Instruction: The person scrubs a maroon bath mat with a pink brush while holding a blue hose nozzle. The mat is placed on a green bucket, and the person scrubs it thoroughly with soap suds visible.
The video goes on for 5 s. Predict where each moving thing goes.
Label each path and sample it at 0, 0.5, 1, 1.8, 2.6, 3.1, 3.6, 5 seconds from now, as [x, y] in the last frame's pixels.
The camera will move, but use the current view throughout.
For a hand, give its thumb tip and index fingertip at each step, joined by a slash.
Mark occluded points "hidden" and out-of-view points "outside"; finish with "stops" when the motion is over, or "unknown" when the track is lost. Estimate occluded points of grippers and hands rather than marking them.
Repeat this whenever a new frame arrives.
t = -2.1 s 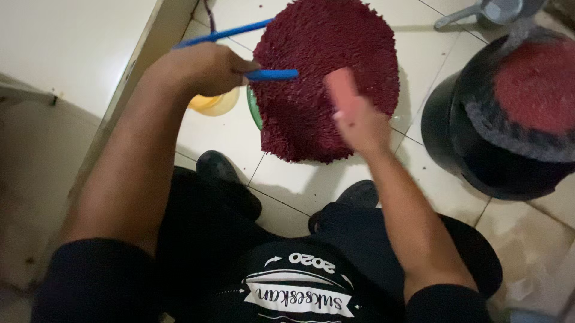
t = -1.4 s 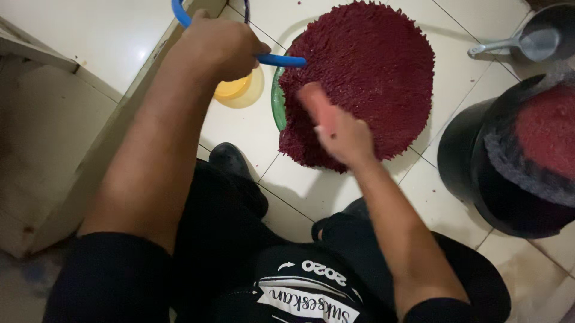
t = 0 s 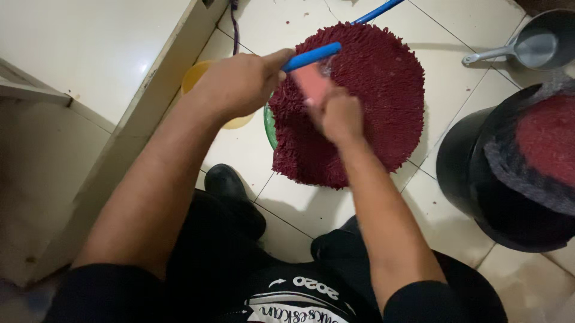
pink scrub brush: [313, 84] [396, 66] [344, 63] [347, 87] [384, 108] [332, 156] [373, 142] [322, 184]
blue water hose: [293, 63] [292, 65] [296, 69] [301, 78] [310, 94] [321, 119] [308, 149] [281, 158]
left hand: [274, 74]/[289, 52] [279, 79]/[288, 53] [287, 81]/[293, 55] [290, 91]/[297, 67] [301, 108]/[308, 84] [311, 130]/[316, 107] [300, 159]/[311, 141] [272, 163]/[275, 154]
right hand: [309, 97]/[327, 84] [378, 78]/[402, 81] [336, 85]/[357, 77] [342, 103]/[365, 99] [373, 125]/[392, 124] [330, 178]/[350, 167] [365, 163]/[391, 154] [337, 193]/[334, 179]

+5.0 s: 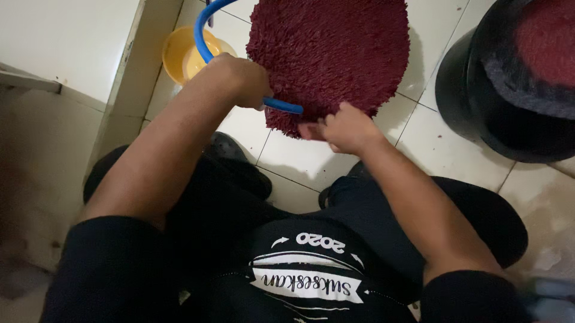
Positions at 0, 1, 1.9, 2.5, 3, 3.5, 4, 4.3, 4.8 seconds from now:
maroon shaggy bath mat: [328, 52] [328, 52] [328, 52] [327, 44] [338, 30] [326, 25] [326, 15] stops
pink scrub brush: [317, 131] [345, 67] [396, 43] [395, 36] outside outside [363, 6] [314, 65] [351, 58]
blue water hose: [268, 103] [263, 75] [275, 47] [275, 68] outside outside [284, 43] [266, 51] [270, 61]
left hand: [259, 109]/[262, 102] [254, 82]/[263, 68] [274, 61]/[270, 43] [266, 70]/[263, 63] [249, 6]/outside outside [289, 45]/[268, 34] [270, 56]/[255, 52] [276, 69]/[267, 65]
right hand: [334, 138]/[329, 124] [351, 89]/[366, 81] [385, 58]/[408, 55] [396, 52]/[399, 50] outside outside [356, 29]/[375, 16] [316, 86]/[332, 80] [345, 79]/[367, 70]

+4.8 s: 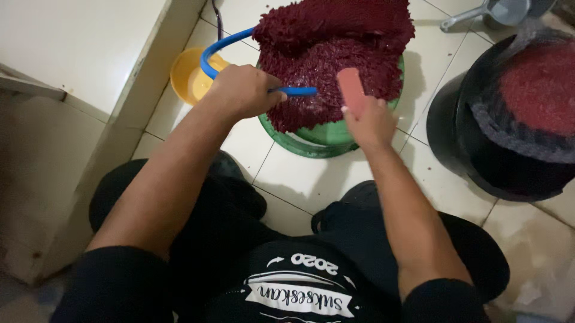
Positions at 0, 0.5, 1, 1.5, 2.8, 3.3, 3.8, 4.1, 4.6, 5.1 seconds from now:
pink scrub brush: [352, 92] [354, 84] [336, 86] [346, 83] [314, 103] [331, 67] [328, 74] [305, 95] [327, 69] [315, 66]
blue water hose: [278, 92] [277, 89] [275, 86] [273, 85] [267, 76] [261, 79] [254, 72] [250, 71] [257, 75] [254, 71]
left hand: [283, 99]/[274, 94] [280, 96]/[275, 88] [276, 93]/[274, 86] [272, 91]/[272, 83] [265, 83]/[263, 71] [261, 86]/[257, 76] [254, 80]/[249, 72] [249, 76]/[244, 68] [255, 84]/[252, 76] [251, 80]/[247, 69]
right hand: [346, 112]/[366, 105] [347, 102]/[367, 92] [338, 105]/[349, 98] [342, 104]/[356, 92] [322, 120]/[329, 101] [331, 89]/[345, 73] [331, 94]/[344, 82] [318, 104]/[330, 96] [330, 89]/[343, 82] [322, 89]/[335, 77]

